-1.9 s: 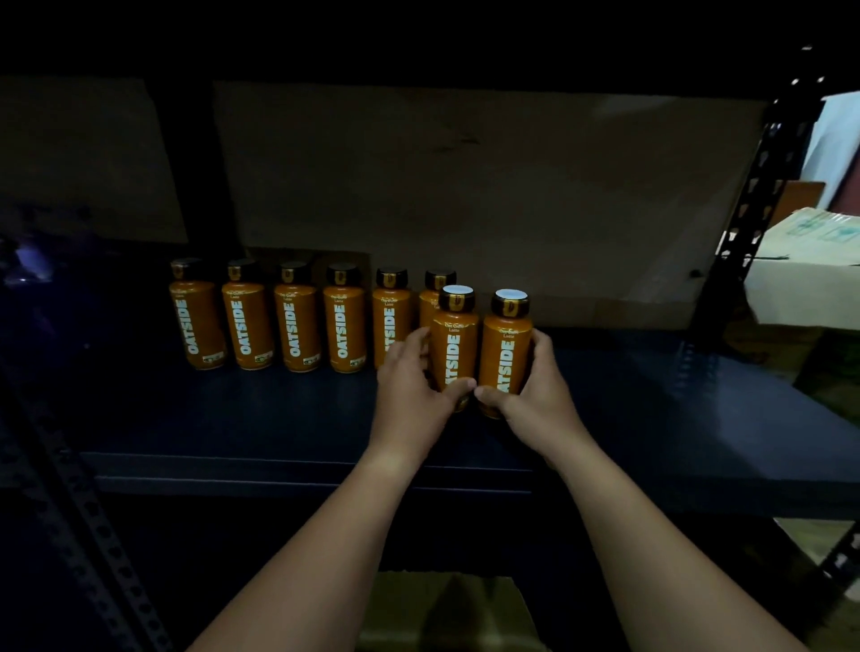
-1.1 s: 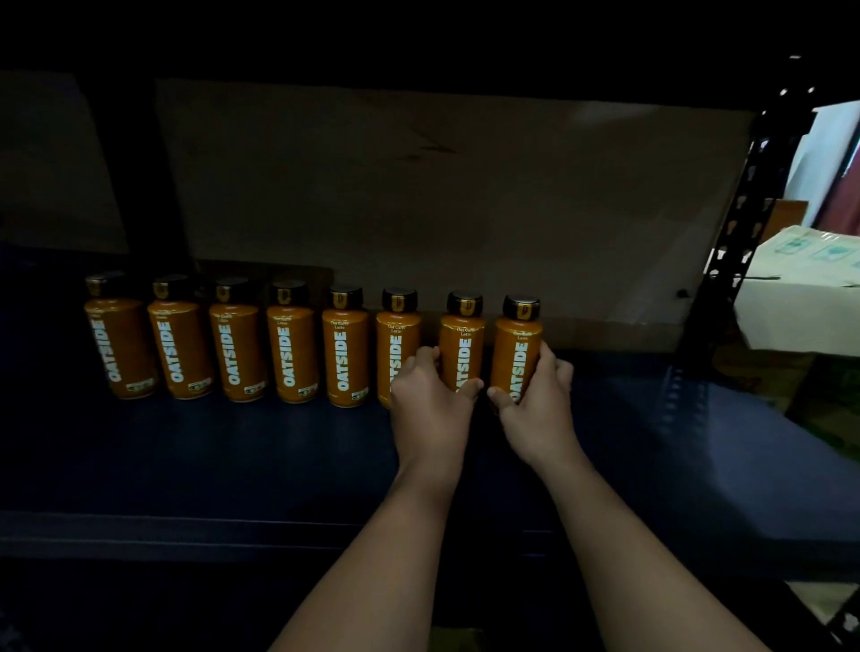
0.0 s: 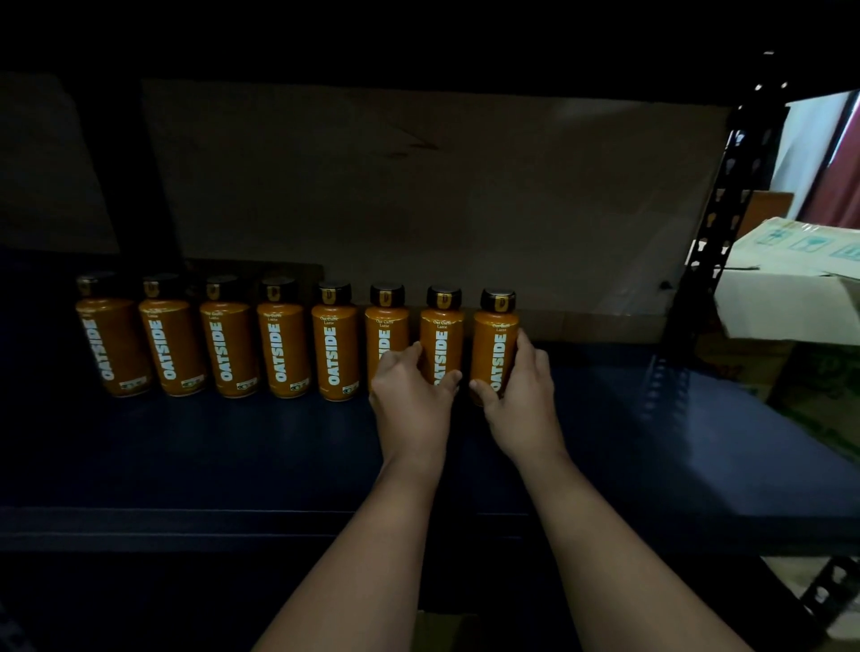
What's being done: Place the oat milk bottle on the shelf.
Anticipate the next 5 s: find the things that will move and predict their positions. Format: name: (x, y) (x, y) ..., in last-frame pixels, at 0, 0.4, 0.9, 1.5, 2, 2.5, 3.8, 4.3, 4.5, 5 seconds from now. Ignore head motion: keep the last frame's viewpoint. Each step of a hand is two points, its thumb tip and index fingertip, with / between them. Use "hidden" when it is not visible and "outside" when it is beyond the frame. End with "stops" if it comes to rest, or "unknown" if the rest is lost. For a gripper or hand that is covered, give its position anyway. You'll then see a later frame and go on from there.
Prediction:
left hand: (454, 373)/(414, 341) (456, 374)/(420, 344) (454, 373)/(418, 345) (454, 375)/(416, 346) (413, 435)/(403, 420) outside outside outside outside (291, 651)/(252, 571)
right hand: (475, 381)/(520, 323) (476, 381)/(519, 324) (476, 382)/(520, 324) (473, 381)/(524, 323) (480, 441)/(500, 438) outside outside outside outside (410, 620)/(437, 527)

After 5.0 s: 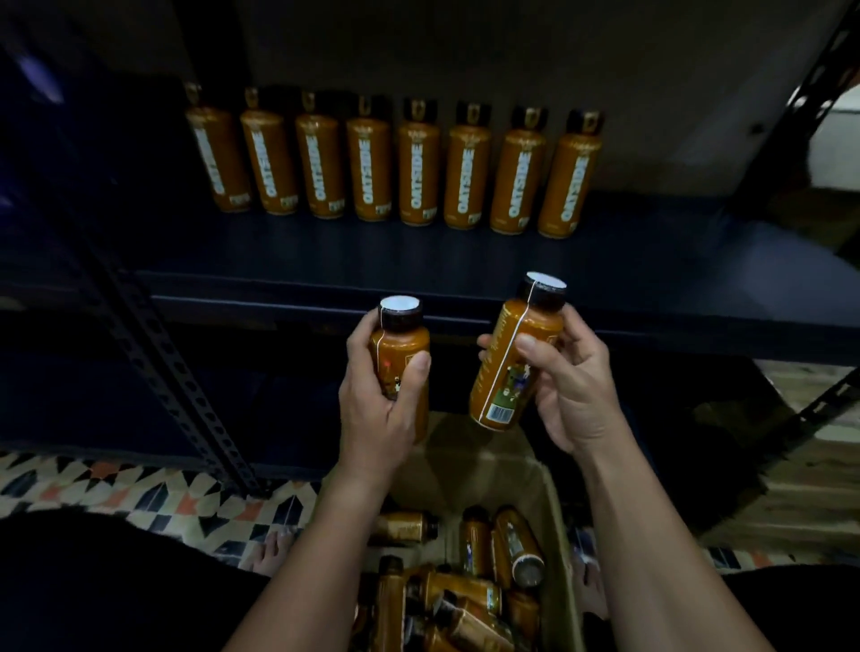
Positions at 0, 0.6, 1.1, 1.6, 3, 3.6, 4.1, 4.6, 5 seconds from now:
orange Oatside bottle: (400, 366) (427, 201) (433, 185) (435, 186) (460, 191) (591, 203) (643, 193) (636, 184) (629, 180)
orange Oatside bottle: (516, 354) (526, 213) (523, 203) (516, 203) (526, 209) (676, 224) (689, 224) (674, 206) (664, 198)
left hand: (419, 360)/(383, 314) (456, 193)/(410, 132) (470, 204)/(407, 126) (459, 214)/(411, 149) (472, 221)/(442, 163) (603, 234)/(569, 172) (665, 199)/(654, 88) (659, 171)/(684, 103) (652, 166)/(674, 101)
right hand: (509, 344)/(522, 301) (512, 195)/(532, 146) (491, 229)/(539, 148) (478, 232)/(531, 156) (499, 230)/(556, 164) (644, 243)/(713, 184) (661, 246)/(753, 164) (657, 230)/(730, 154) (651, 216)/(714, 152)

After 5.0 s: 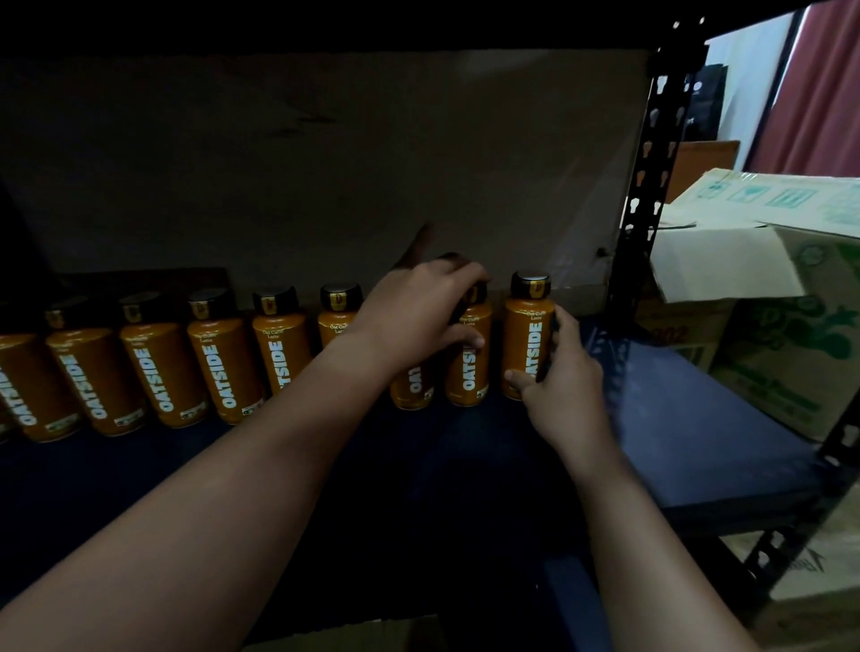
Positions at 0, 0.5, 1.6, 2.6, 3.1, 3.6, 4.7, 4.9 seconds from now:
orange Oatside bottle: (468, 347) (467, 341) (471, 342) (485, 342) stops
left hand: (484, 334)/(490, 265) (434, 321)/(431, 263) (485, 304)/(490, 258) (478, 334)/(479, 247) outside outside outside outside
right hand: (507, 375)/(550, 302) (509, 375)/(552, 305) (521, 373)/(563, 304) (524, 385)/(587, 310) outside outside outside outside

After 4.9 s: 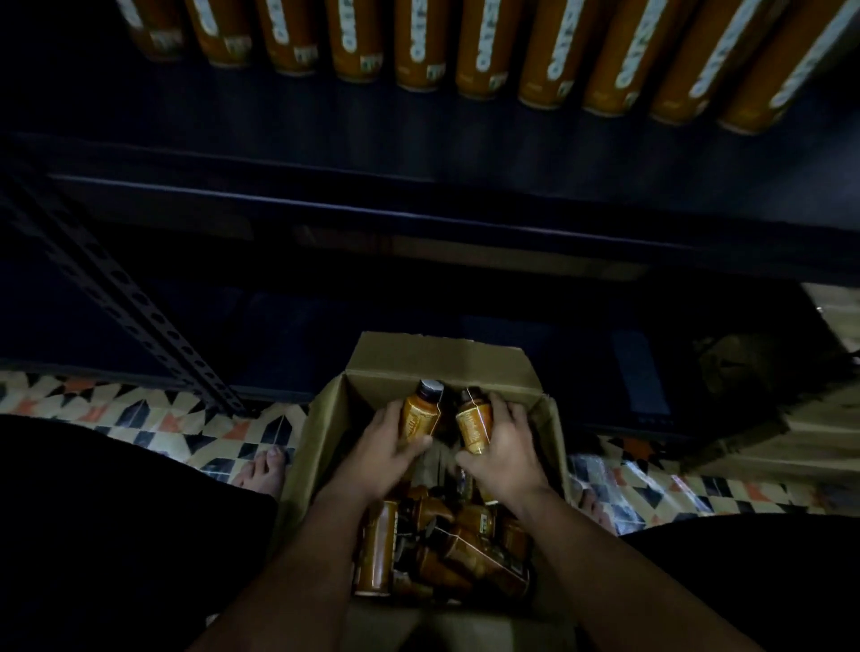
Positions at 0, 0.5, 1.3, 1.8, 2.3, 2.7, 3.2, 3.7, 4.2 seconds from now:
orange Oatside bottle: (419, 419) (424, 305) outside outside outside outside outside outside outside
orange Oatside bottle: (476, 430) (490, 326) (594, 8) (588, 19) (585, 22) (585, 26) (577, 39) (569, 31) (566, 21)
left hand: (431, 432)/(413, 394) (445, 312)/(409, 256) (452, 25)/outside (441, 19)/outside (435, 75)/outside (443, 79)/outside (456, 50)/outside (460, 46)/outside (462, 47)/outside
right hand: (455, 455)/(488, 390) (444, 337)/(505, 253) (525, 66)/outside (527, 89)/outside (529, 92)/outside (532, 115)/outside (534, 123)/outside (511, 108)/outside (488, 80)/outside

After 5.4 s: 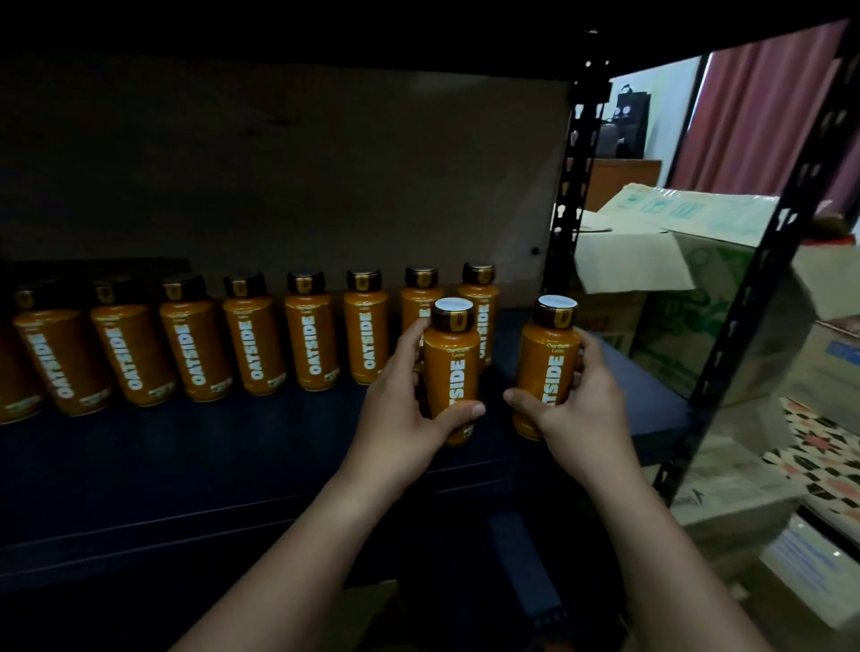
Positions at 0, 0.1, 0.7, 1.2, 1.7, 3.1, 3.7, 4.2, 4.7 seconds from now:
orange Oatside bottle: (451, 371) (475, 367) (526, 356) (535, 341) (522, 319) (517, 316) stops
orange Oatside bottle: (546, 367) (560, 367) (598, 363) (595, 347) (574, 318) (558, 312) stops
left hand: (481, 404)/(428, 310) (508, 400)/(458, 308) (561, 374)/(505, 273) (548, 339)/(558, 279) (530, 315)/(547, 254) (534, 275)/(534, 248) (532, 292)/(536, 249) (523, 297)/(521, 236) (364, 496)/(362, 473)
right hand: (504, 395)/(555, 330) (516, 394)/(569, 331) (551, 392)/(627, 317) (572, 380)/(627, 315) (557, 345)/(596, 305) (545, 338)/(577, 301) (543, 337)/(579, 300) (554, 344)/(599, 305) (415, 512)/(429, 496)

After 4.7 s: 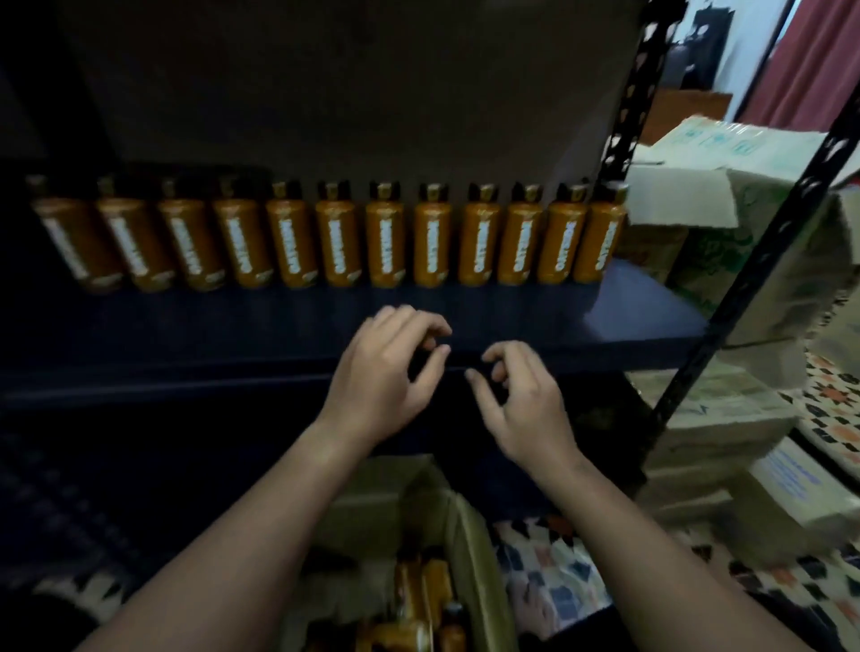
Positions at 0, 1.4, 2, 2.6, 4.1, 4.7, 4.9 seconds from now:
orange Oatside bottle: hidden outside (310, 603) (273, 444) (271, 270) (280, 269) (279, 268)
orange Oatside bottle: hidden (372, 640) (364, 588) (343, 430) (350, 271) stops
left hand: (443, 348)/(442, 332) outside/(320, 613) (337, 579)/(311, 526) (308, 426)/(270, 370) (278, 276)/(254, 222) (297, 283)/(264, 225) (304, 278)/(268, 227)
right hand: (474, 371)/(486, 360) (379, 645)/(373, 619) (345, 559)/(352, 559) (301, 445)/(321, 405) (313, 294)/(358, 237) (312, 302)/(354, 247) (311, 303)/(354, 246)

